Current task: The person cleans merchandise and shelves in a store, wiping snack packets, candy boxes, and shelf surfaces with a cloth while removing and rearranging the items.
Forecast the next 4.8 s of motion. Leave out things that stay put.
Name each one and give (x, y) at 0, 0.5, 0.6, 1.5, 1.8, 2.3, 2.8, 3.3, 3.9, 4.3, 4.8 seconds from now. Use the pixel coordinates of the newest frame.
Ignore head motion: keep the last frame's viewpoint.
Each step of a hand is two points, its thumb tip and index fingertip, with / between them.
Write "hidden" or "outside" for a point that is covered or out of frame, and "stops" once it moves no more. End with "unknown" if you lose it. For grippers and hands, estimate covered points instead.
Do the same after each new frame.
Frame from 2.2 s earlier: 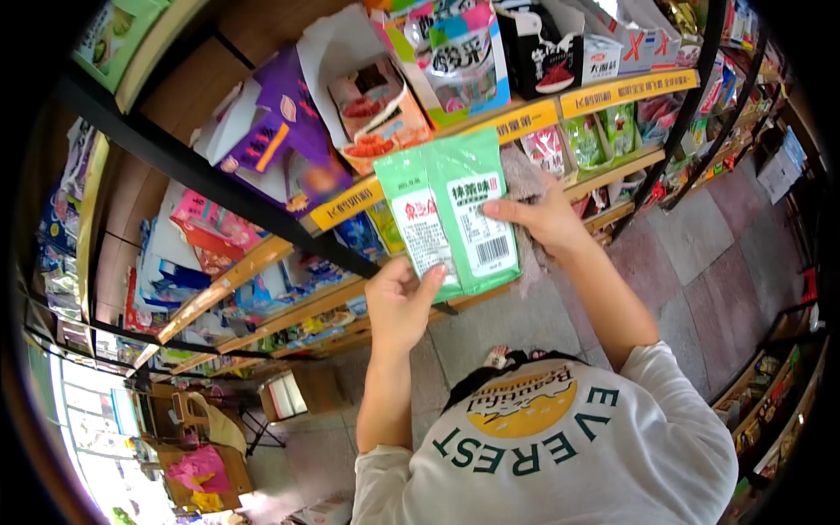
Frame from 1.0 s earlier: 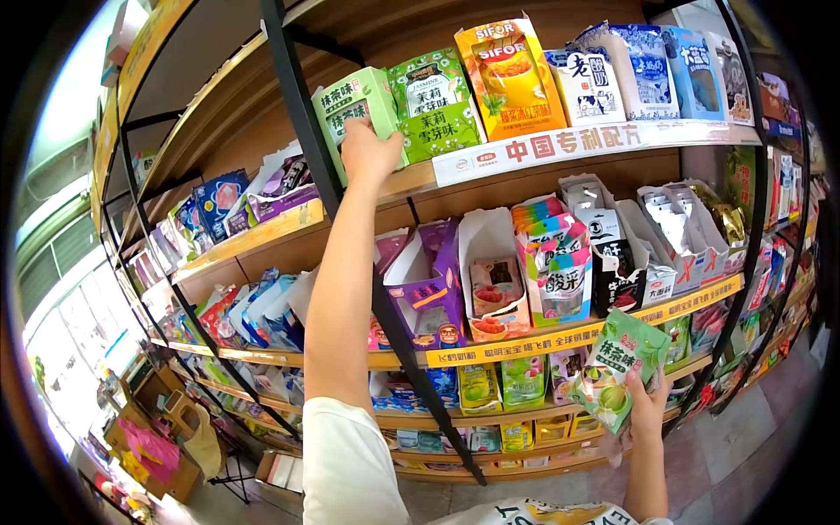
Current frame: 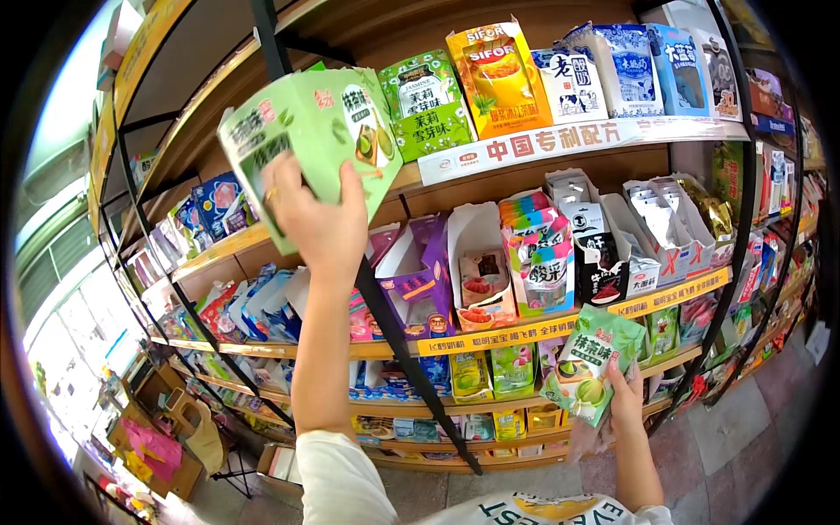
pale green matcha snack packet: (591, 364) (444, 410) (395, 422) hidden hidden hidden hidden hidden (106, 421) (101, 412) (108, 413)
grey-pink cleaning cloth: (591, 433) (483, 463) (428, 477) hidden hidden hidden hidden hidden (112, 433) (108, 422) (113, 418)
light green matcha display box: (312, 151) (275, 333) (260, 388) (192, 489) (175, 465) (156, 444) (134, 443) (115, 452) (95, 429) (97, 417) (97, 418)
bright green LUBAI candy packets: hidden hidden hidden (200, 476) (183, 456) (163, 441) (140, 441) (118, 452) (89, 424) (90, 417) (92, 408)
stack of pale green matcha packets: hidden hidden hidden (194, 501) (175, 472) (153, 454) (131, 452) (111, 455) (86, 428) (93, 414) (91, 414)
left hand: (343, 169)/(311, 159) (235, 400)/(225, 397) (224, 439)/(215, 438) (192, 518)/(185, 517) (172, 484)/(166, 480) (147, 455)/(143, 452) (127, 453)/(124, 452) (115, 459)/(113, 459) (94, 438)/(93, 438) (99, 422)/(97, 423) (86, 414)/(84, 412)
right hand: (610, 364)/(616, 346) (466, 399)/(464, 384) (419, 407)/(415, 396) (209, 464)/(207, 466) (191, 448)/(189, 451) (168, 428)/(166, 430) (141, 427)/(139, 427) (121, 440)/(121, 443) (109, 419)/(110, 421) (105, 411)/(106, 409) (108, 412)/(112, 409)

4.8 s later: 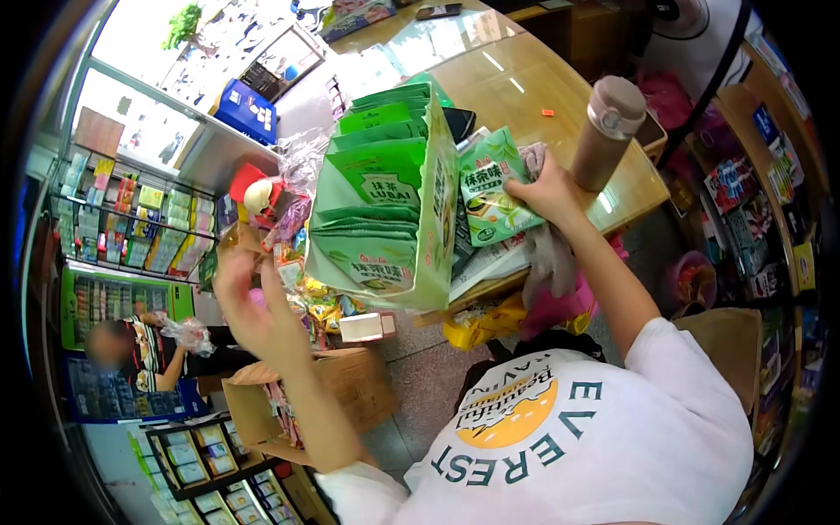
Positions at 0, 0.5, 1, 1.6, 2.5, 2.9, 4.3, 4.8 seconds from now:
pale green matcha snack packet: (496, 188) (487, 205) stops
grey-pink cleaning cloth: (547, 243) (553, 196) (556, 227) (529, 267) (546, 219) (529, 214) (533, 204) (533, 204)
bright green LUBAI candy packets: (381, 177) (309, 113) (212, 301) (275, 333) (267, 333) (291, 322) (234, 253) (238, 295)
left hand: (294, 266)/(268, 256) (256, 108)/(261, 92) (177, 286)/(180, 274) (252, 313)/(245, 284) (242, 317)/(247, 310) (256, 301)/(263, 298) (169, 213)/(179, 209) (185, 269)/(193, 268)
right hand: (507, 184)/(529, 158) (534, 198)/(557, 167) (531, 243)/(535, 211) (493, 269)/(491, 237) (522, 228)/(524, 197) (500, 197)/(506, 162) (202, 158)/(223, 140) (402, 146)/(395, 126)

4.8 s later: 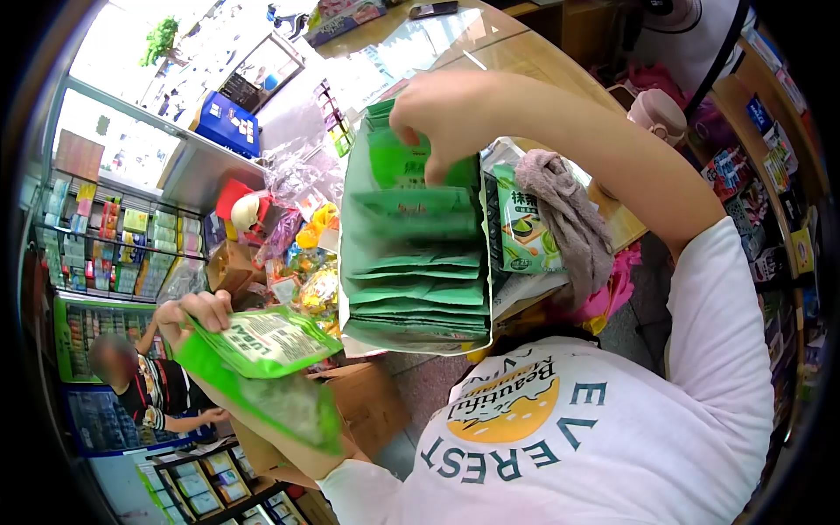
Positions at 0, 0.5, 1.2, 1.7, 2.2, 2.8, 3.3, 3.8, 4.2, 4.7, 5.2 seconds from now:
pale green matcha snack packet: (525, 220) (525, 220) (525, 220) (525, 220) (525, 220) (561, 161) (397, 218) (397, 218) (363, 212) (233, 269) hidden
grey-pink cleaning cloth: (567, 217) (567, 217) (567, 217) (567, 217) (565, 216) (574, 235) stops
light green matcha display box: (416, 236) (416, 236) (416, 236) (416, 236) (416, 236) (416, 236) (416, 236) (454, 196) (453, 193) (300, 260) (265, 249)
bright green LUBAI candy packets: (262, 361) (278, 338) (288, 382) (397, 392) (401, 388) (376, 396) (388, 419) (444, 397) (415, 457) (240, 382) (252, 397)
stack of pale green matcha packets: (415, 282) (415, 282) (415, 282) (410, 277) (420, 260) (420, 260) (420, 260) (420, 260) (315, 293) (253, 313) (225, 288)
left hand: (188, 335)/(197, 330) (203, 302)/(208, 336) (245, 362)/(216, 360) (367, 385)/(378, 354) (376, 379)/(368, 371) (350, 390)/(352, 397) (358, 403)/(370, 410) (401, 374)/(409, 366) (389, 429)/(382, 430) (239, 380)/(234, 384) (246, 404)/(245, 401)
right hand: (442, 165)/(430, 140) (250, 159)/(253, 135) (441, 154)/(427, 116) (446, 298)/(436, 243) (573, 205)/(574, 167) (590, 190)/(587, 161) (516, 258)/(511, 212) (504, 301)/(477, 316) (497, 310)/(449, 309) (309, 288)/(291, 288) (252, 262)/(263, 255)

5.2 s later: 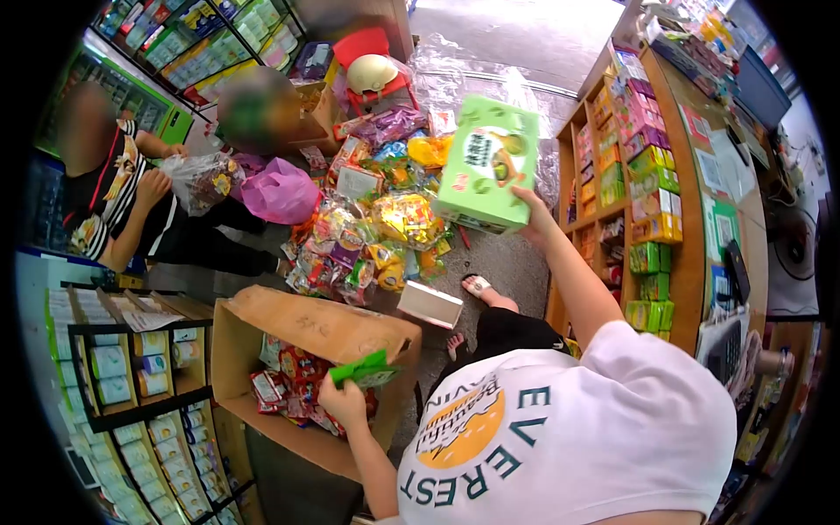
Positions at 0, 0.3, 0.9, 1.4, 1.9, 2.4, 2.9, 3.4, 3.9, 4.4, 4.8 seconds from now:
light green matcha display box: (488, 164) (432, 126) (404, 109) (390, 87) (438, 115) (446, 80) (392, 116) (433, 116) (457, 213) (423, 301) (423, 301)
bright green LUBAI candy packets: (364, 370) (351, 360) (359, 324) (357, 318) (359, 306) (365, 296) (364, 311) (366, 285) (353, 334) (352, 378) (383, 380)
stack of pale green matcha packets: (506, 207) (460, 188) (405, 169) stops
left hand: (344, 377)/(343, 370) (335, 377)/(330, 371) (347, 349)/(344, 348) (344, 337)/(341, 338) (349, 327)/(346, 327) (355, 316)/(352, 316) (358, 332)/(354, 332) (353, 305)/(352, 305) (343, 353)/(334, 350) (337, 396)/(331, 386) (363, 392)/(359, 380)
right hand: (516, 186)/(507, 179) (426, 139)/(456, 112) (397, 118)/(412, 88) (384, 94)/(404, 72) (447, 90)/(447, 100) (488, 60)/(470, 65) (395, 109)/(403, 93) (467, 89)/(453, 99) (469, 188)/(468, 200) (517, 299)/(519, 298) (529, 361)/(533, 350)

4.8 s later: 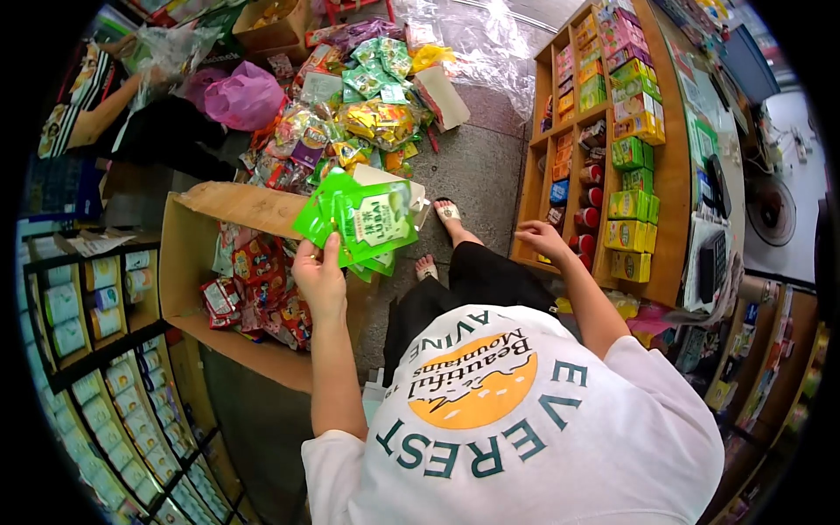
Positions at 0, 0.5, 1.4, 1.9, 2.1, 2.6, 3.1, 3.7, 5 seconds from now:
grey-pink cleaning cloth: hidden hidden (742, 317) (734, 307) (747, 355) (700, 343) (676, 415) (635, 520) outside
bright green LUBAI candy packets: (358, 220) (418, 278) (696, 321) (671, 331) (672, 324) (690, 385) (710, 405) (651, 492) outside
left hand: (332, 236)/(328, 223) (391, 273)/(392, 252) (688, 344)/(689, 326) (667, 349)/(664, 332) (672, 339)/(669, 319) (679, 382)/(696, 365) (709, 394)/(719, 388) (657, 483)/(653, 482) outside
right hand: (517, 234)/(519, 226) (452, 299)/(438, 288) (706, 337)/(706, 324) (753, 312)/(753, 309) (762, 372)/(763, 359) (706, 358)/(704, 342) (682, 429)/(687, 402) (632, 503)/(639, 501) outside

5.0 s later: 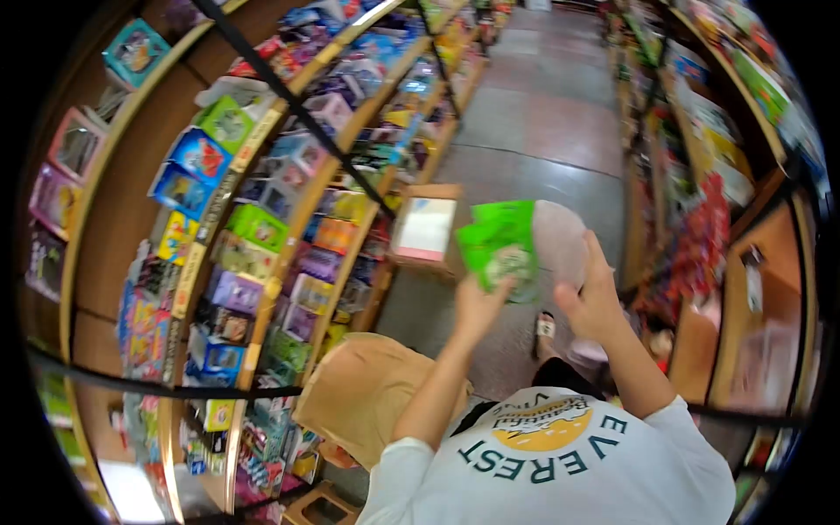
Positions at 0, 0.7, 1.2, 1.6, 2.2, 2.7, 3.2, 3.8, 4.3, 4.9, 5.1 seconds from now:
grey-pink cleaning cloth: (560, 247) (568, 94) (520, 67) (475, 47) (442, 35) (494, 9) (495, 3) (515, 4) outside outside outside
bright green LUBAI candy packets: (499, 248) (535, 89) (495, 42) (460, 71) (442, 103) (477, 66) (500, 51) (476, 20) outside outside (430, 4)
left hand: (509, 278)/(502, 268) (532, 89)/(535, 93) (488, 42)/(495, 47) (456, 73)/(462, 80) (439, 96)/(438, 104) (477, 64)/(475, 71) (496, 43)/(493, 45) (475, 19)/(474, 23) outside/(453, 2) outside/(434, 3) (425, 4)/(430, 7)
right hand: (549, 276)/(551, 247) (572, 90)/(550, 94) (517, 44)/(502, 49) (472, 69)/(461, 67) (449, 56)/(434, 51) (491, 32)/(477, 25) (502, 32)/(495, 20) (516, 20)/(497, 19) (483, 2)/outside outside outside

